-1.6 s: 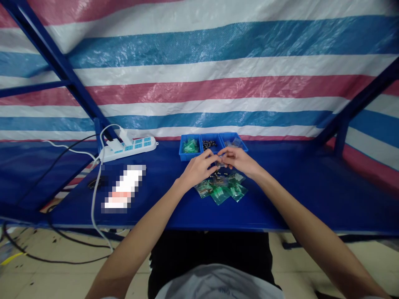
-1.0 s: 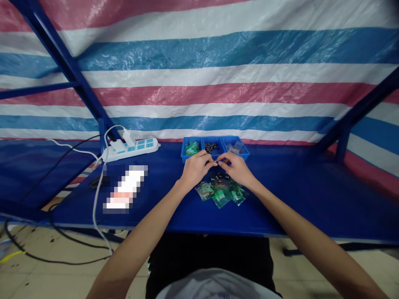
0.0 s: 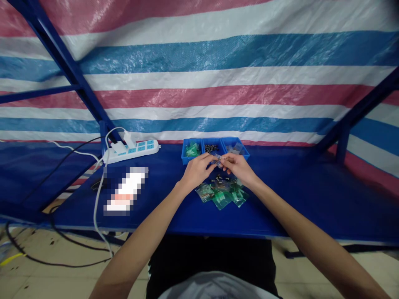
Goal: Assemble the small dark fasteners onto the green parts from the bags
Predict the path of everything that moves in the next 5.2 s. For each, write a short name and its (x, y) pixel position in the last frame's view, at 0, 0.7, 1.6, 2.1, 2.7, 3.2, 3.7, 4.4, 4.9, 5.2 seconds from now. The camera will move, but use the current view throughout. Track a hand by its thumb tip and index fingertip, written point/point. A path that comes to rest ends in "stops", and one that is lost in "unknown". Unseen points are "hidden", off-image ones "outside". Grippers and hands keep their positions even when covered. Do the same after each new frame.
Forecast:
small clear plastic bag: (216, 159) (216, 161) (217, 158) (216, 158) (219, 162) (226, 148) (233, 150) hidden hidden hidden
left hand: (215, 165)/(218, 161) (212, 158)/(214, 158) (215, 162)/(219, 153) (212, 161)/(217, 154) (217, 167)/(221, 156) (214, 163)/(216, 151) (211, 167)/(214, 164) (214, 170)/(216, 169) stops
right hand: (219, 160)/(220, 162) (215, 164)/(217, 169) (220, 157)/(218, 161) (220, 161)/(218, 157) (219, 160)/(219, 163) (231, 150)/(229, 148) (226, 165)/(223, 164) (228, 177)/(226, 179) (220, 169)/(218, 170) (218, 167)/(217, 168)

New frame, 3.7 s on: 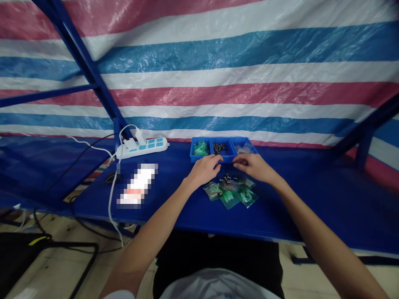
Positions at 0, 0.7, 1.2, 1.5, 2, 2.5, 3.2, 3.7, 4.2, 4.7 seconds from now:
small dark fastener: hidden hidden (225, 168) (224, 166) (225, 165) (225, 162) stops
left hand: (219, 165)/(223, 163) (222, 169)/(225, 168) (223, 172)/(223, 169) (224, 170)/(223, 169) (225, 169)/(223, 168) (228, 165)/(223, 166) (226, 163)/(229, 159) (225, 159)/(227, 161) (226, 163)/(227, 160) (228, 163)/(224, 167)
right hand: (234, 165)/(232, 163) (236, 176)/(234, 179) (228, 168)/(227, 169) (227, 167)/(225, 167) (228, 165)/(224, 165) (225, 166)/(222, 165) (228, 162)/(227, 169) (226, 163)/(224, 163) (227, 160)/(227, 161) (228, 160)/(224, 161)

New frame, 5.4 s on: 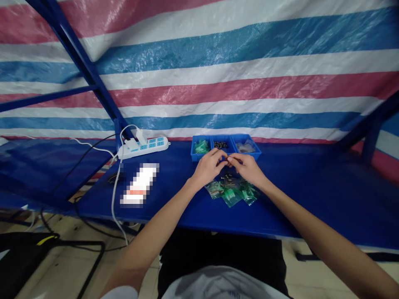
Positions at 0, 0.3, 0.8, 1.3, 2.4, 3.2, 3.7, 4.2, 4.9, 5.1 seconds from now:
left hand: (226, 162)/(227, 160) (228, 164)/(226, 164) (227, 160)/(226, 161) (224, 161)/(226, 162) (221, 171)/(223, 171) (222, 168)/(223, 168) (227, 167)/(223, 168) (227, 162)/(224, 163) stops
right hand: (227, 159)/(225, 164) (228, 160)/(224, 159) (225, 165)/(224, 166) (227, 161)/(228, 161) (229, 174)/(227, 175) (231, 167)/(227, 168) (227, 163)/(226, 165) (225, 165)/(223, 164) (227, 163)/(225, 169) (228, 163)/(225, 169)

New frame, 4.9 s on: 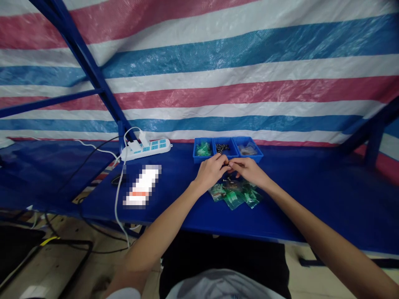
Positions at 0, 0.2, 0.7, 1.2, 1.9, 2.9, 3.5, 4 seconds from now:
small dark fastener: (229, 163) (229, 162) (227, 163) (228, 163) (230, 161) (228, 160) (227, 158) (213, 164)
left hand: (229, 166)/(226, 165) (230, 165)/(228, 164) (224, 162)/(229, 162) (229, 167)/(226, 168) (229, 162)/(225, 166) (228, 160)/(227, 162) (224, 156)/(225, 157) (213, 163)/(216, 162)
right hand: (229, 165)/(227, 171) (230, 165)/(228, 171) (228, 165)/(231, 173) (229, 164)/(233, 172) (229, 164)/(228, 164) (229, 163)/(228, 164) (230, 159)/(233, 159) (231, 162)/(228, 165)

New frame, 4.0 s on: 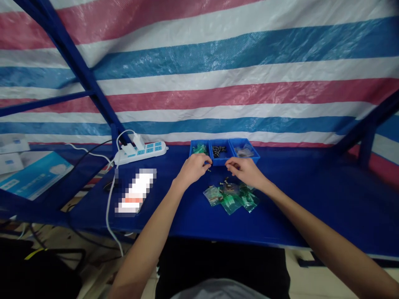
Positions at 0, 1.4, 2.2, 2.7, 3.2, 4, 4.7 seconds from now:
small dark fastener: (209, 168) (226, 162) stops
left hand: (210, 166)/(213, 166) (228, 163)/(224, 163) (229, 164)/(226, 168) (226, 161)/(225, 165) (226, 163)/(223, 168) (225, 163)/(226, 160) (228, 164)/(225, 167)

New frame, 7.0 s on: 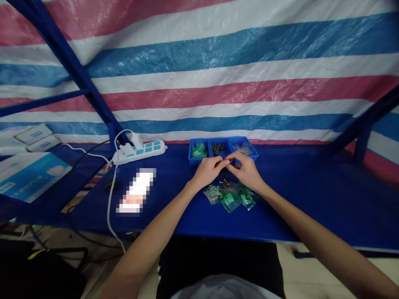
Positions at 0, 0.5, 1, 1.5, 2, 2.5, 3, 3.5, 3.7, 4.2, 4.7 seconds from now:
small dark fastener: (226, 160) (226, 158) (217, 155) hidden hidden hidden hidden hidden hidden hidden hidden
left hand: (228, 161)/(222, 170) (225, 155)/(221, 160) (218, 156)/(219, 156) (220, 167)/(221, 167) (221, 171)/(221, 169) (225, 168)/(221, 167) (224, 165)/(221, 164) (225, 167)/(222, 166) (225, 167)/(222, 165) stops
right hand: (226, 163)/(226, 163) (226, 159)/(232, 160) (232, 148)/(230, 142) (228, 178)/(223, 178) (226, 167)/(223, 168) (227, 164)/(220, 165) (224, 164)/(223, 170) (225, 162)/(226, 172) (225, 162)/(226, 171) (225, 161)/(224, 168) (226, 161)/(225, 167)

